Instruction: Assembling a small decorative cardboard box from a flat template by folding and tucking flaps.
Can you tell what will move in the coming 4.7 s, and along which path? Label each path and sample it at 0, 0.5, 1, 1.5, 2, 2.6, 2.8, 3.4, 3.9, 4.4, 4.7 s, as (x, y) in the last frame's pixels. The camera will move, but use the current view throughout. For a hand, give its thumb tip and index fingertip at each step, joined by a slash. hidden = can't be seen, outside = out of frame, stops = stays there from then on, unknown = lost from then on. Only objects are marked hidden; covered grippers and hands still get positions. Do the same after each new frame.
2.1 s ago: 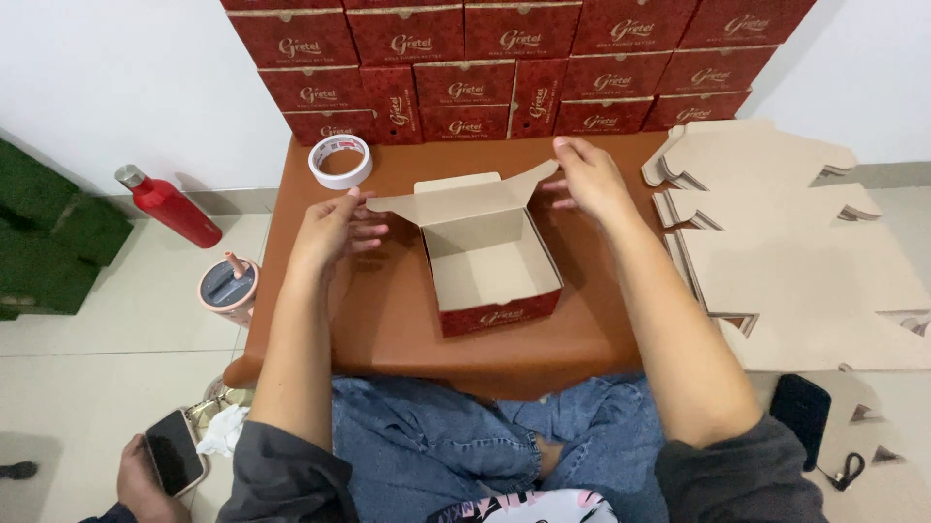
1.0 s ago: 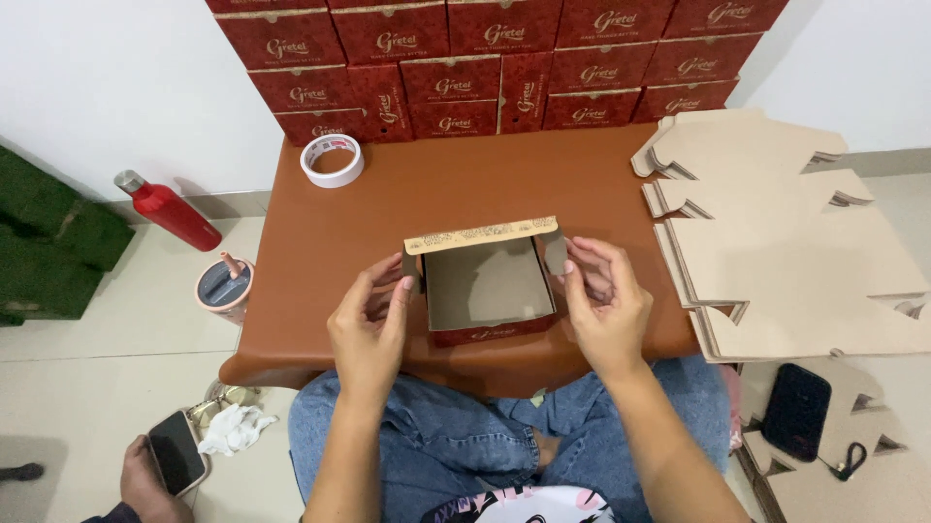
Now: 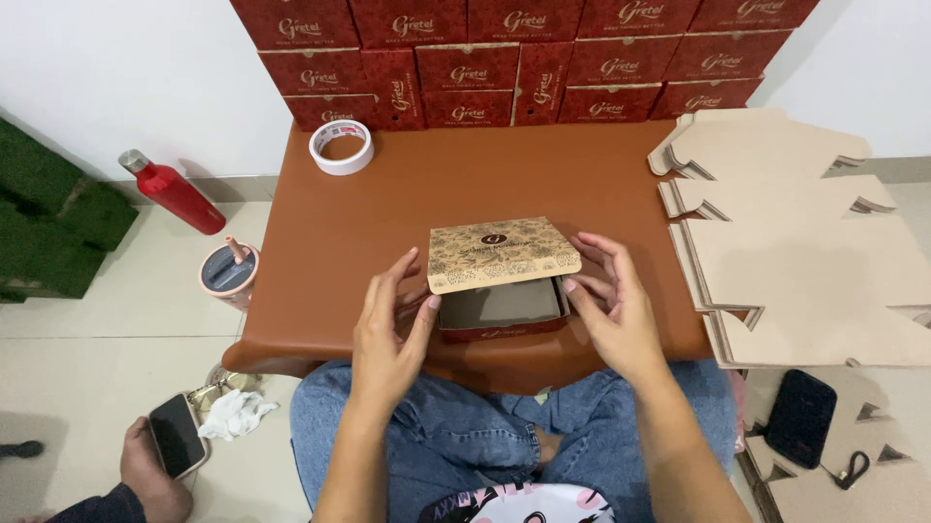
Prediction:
red cardboard box with patterned tan lid: (500, 276) (496, 272) (494, 270) (492, 269) (493, 272) (547, 189) (679, 9) outside outside outside hidden
left hand: (435, 296)/(416, 249) (423, 291)/(440, 252) (443, 318)/(448, 284) (440, 311)/(449, 294) (439, 318)/(451, 304) (480, 255)/(474, 211) (580, 89)/(586, 17) outside outside (568, 64)/(560, 34) (500, 272)/(494, 237)
right hand: (569, 285)/(582, 233) (584, 289)/(555, 253) (549, 320)/(535, 289) (550, 311)/(533, 298) (546, 316)/(533, 304) (593, 268)/(609, 219) (727, 106)/(772, 32) outside outside (621, 123)/(628, 67) (543, 277)/(548, 237)

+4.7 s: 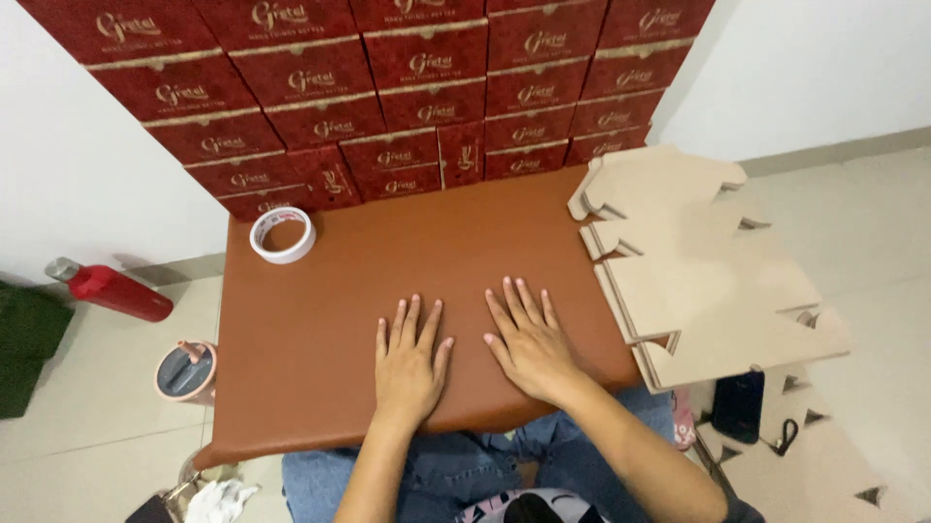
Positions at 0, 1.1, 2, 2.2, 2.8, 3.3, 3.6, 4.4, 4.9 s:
flat die-cut cardboard box template: (698, 264) (699, 269) (526, 348) (453, 353) (432, 331) (440, 313) (447, 313) (456, 342) (445, 334)
left hand: (449, 340)/(440, 305) (627, 390)/(627, 326) (449, 473)/(401, 414) (424, 506)/(361, 456) (411, 434)/(413, 423) (417, 389)/(415, 363) (401, 396)/(421, 364) (375, 416)/(381, 410) (390, 353)/(351, 319)
right hand: (490, 338)/(490, 298) (634, 334)/(653, 313) (476, 392)/(473, 368) (384, 409)/(396, 379) (531, 406)/(517, 397) (505, 389)/(509, 345) (394, 458)/(415, 383) (557, 391)/(547, 372) (506, 340)/(512, 306)

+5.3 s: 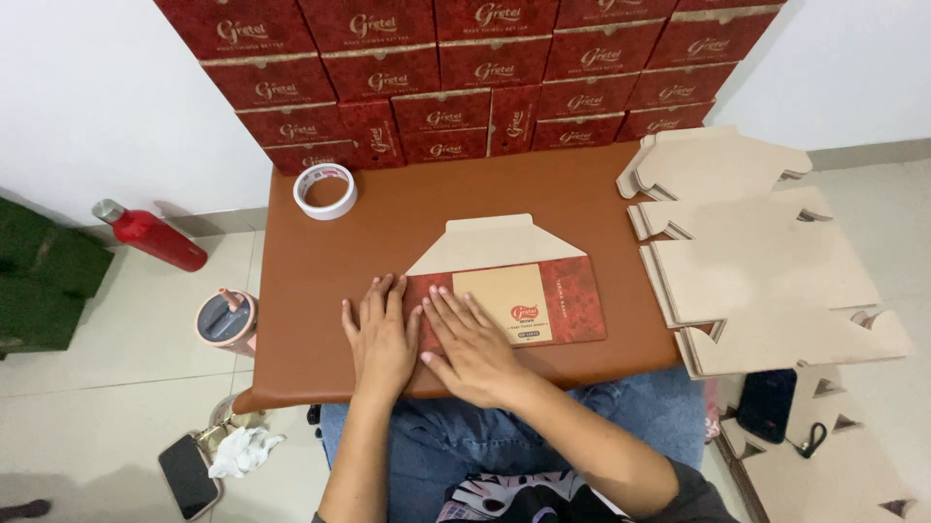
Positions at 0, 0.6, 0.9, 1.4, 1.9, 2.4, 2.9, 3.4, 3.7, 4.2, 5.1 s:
flat die-cut cardboard box template: (498, 291) (494, 259) (498, 309) (485, 308) (483, 309) (489, 317) (492, 314) (506, 315) (501, 315) (503, 310) (496, 312)
left hand: (419, 311)/(404, 280) (417, 264)/(415, 245) (408, 337)/(424, 321) (412, 315)/(399, 273) (414, 316)/(407, 298) (435, 312)/(414, 303) (460, 299)/(455, 264) (462, 301)/(452, 274) (464, 299)/(478, 270) (469, 299)/(487, 259) (452, 330)/(416, 271)
right hand: (430, 357)/(431, 302) (563, 253)/(570, 224) (598, 309)/(565, 300) (547, 286)/(554, 253) (419, 361)/(435, 300) (544, 308)/(541, 277) (529, 279)/(518, 254) (483, 280)/(463, 258) (567, 298)/(596, 262) (502, 313)/(520, 269) (502, 369)/(518, 311)

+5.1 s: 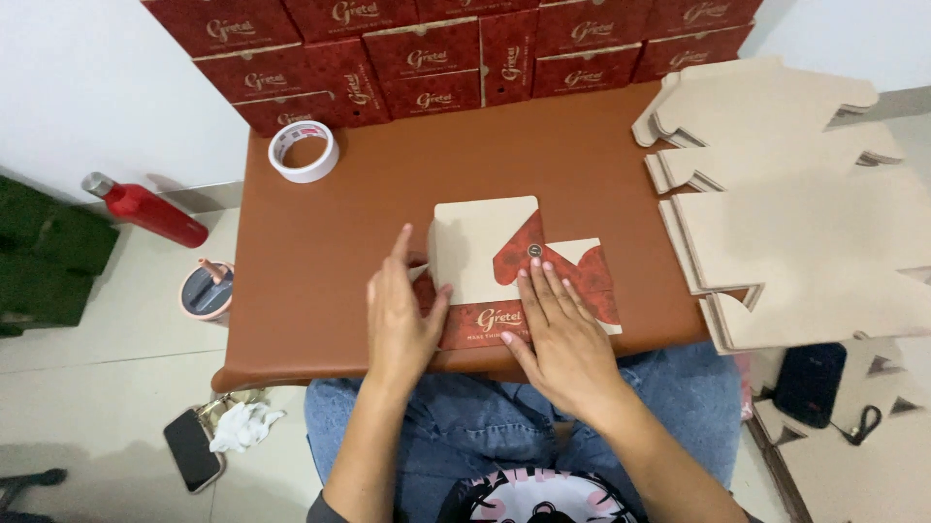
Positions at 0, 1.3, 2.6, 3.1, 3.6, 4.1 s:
flat die-cut cardboard box template: (498, 276) (439, 261) (443, 294) (436, 275) (428, 271) (419, 281)
left hand: (450, 296)/(408, 231) (322, 221)/(324, 223) (439, 386)/(451, 354) (433, 350)/(440, 333) (442, 327)/(438, 311) (411, 422)/(396, 351)
right hand: (504, 337)/(522, 275) (507, 331)/(503, 273) (593, 342)/(579, 325) (579, 345)/(556, 323) (526, 362)/(521, 314) (459, 372)/(446, 322)

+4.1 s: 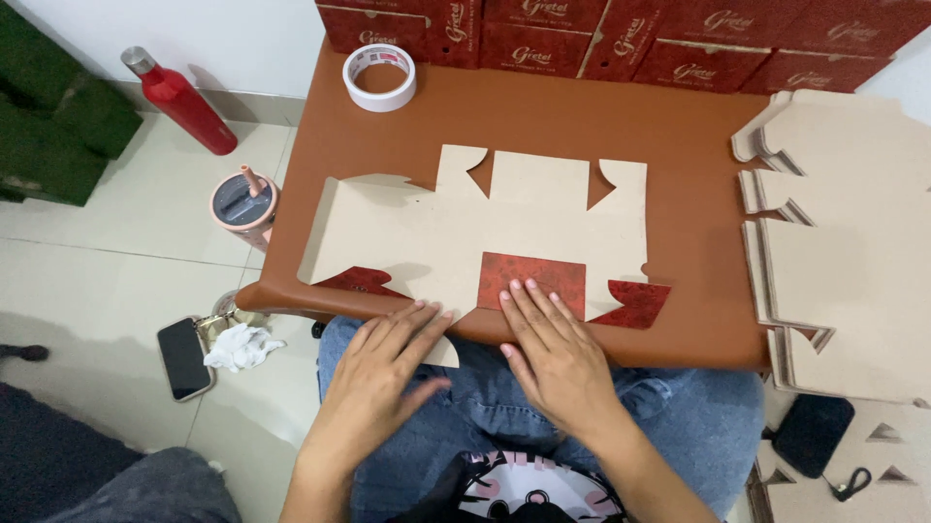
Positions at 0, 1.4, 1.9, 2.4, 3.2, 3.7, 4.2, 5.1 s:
flat die-cut cardboard box template: (487, 243) (484, 221) (486, 232) (494, 221) (483, 226) (485, 225) (480, 226) (471, 233)
left hand: (446, 386)/(449, 310) (455, 269)/(451, 260) (458, 357)/(461, 303) (605, 351)/(608, 285) (581, 334)/(619, 289) (583, 333)/(613, 282) (582, 332)/(609, 279) (579, 327)/(602, 289)
right hand: (504, 347)/(505, 292) (590, 306)/(568, 275) (597, 346)/(579, 323) (641, 174)/(657, 147) (603, 228)/(593, 188) (614, 173)/(595, 151) (566, 216)/(565, 182) (486, 196)/(468, 173)

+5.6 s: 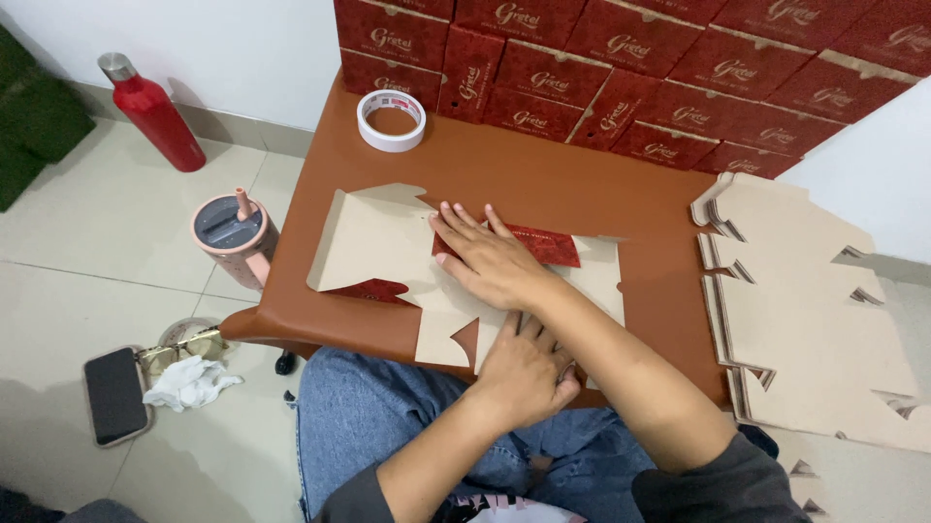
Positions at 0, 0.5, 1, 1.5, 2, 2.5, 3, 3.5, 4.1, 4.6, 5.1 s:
flat die-cut cardboard box template: (468, 283) (476, 277) (504, 277) (529, 279) (524, 271) (546, 274) (534, 280) (532, 284) (513, 278) (533, 280) (545, 272)
left hand: (573, 373)/(573, 347) (563, 395)/(588, 363) (366, 295)/(363, 292) (437, 301)/(435, 292) (444, 317)/(451, 286) (502, 355)/(529, 290) (487, 284)/(472, 238) (500, 259)/(480, 215) (427, 310)/(365, 247) (534, 410)/(553, 340) (549, 370)/(561, 339)
right hand: (441, 261)/(435, 222) (494, 192)/(499, 135) (478, 378)/(465, 333) (491, 356)/(472, 329) (511, 189)/(481, 176) (543, 160)/(516, 177) (508, 225)/(513, 188) (510, 224)/(516, 187) (464, 189)/(442, 165) (678, 411)/(651, 369) (653, 374)/(641, 350)

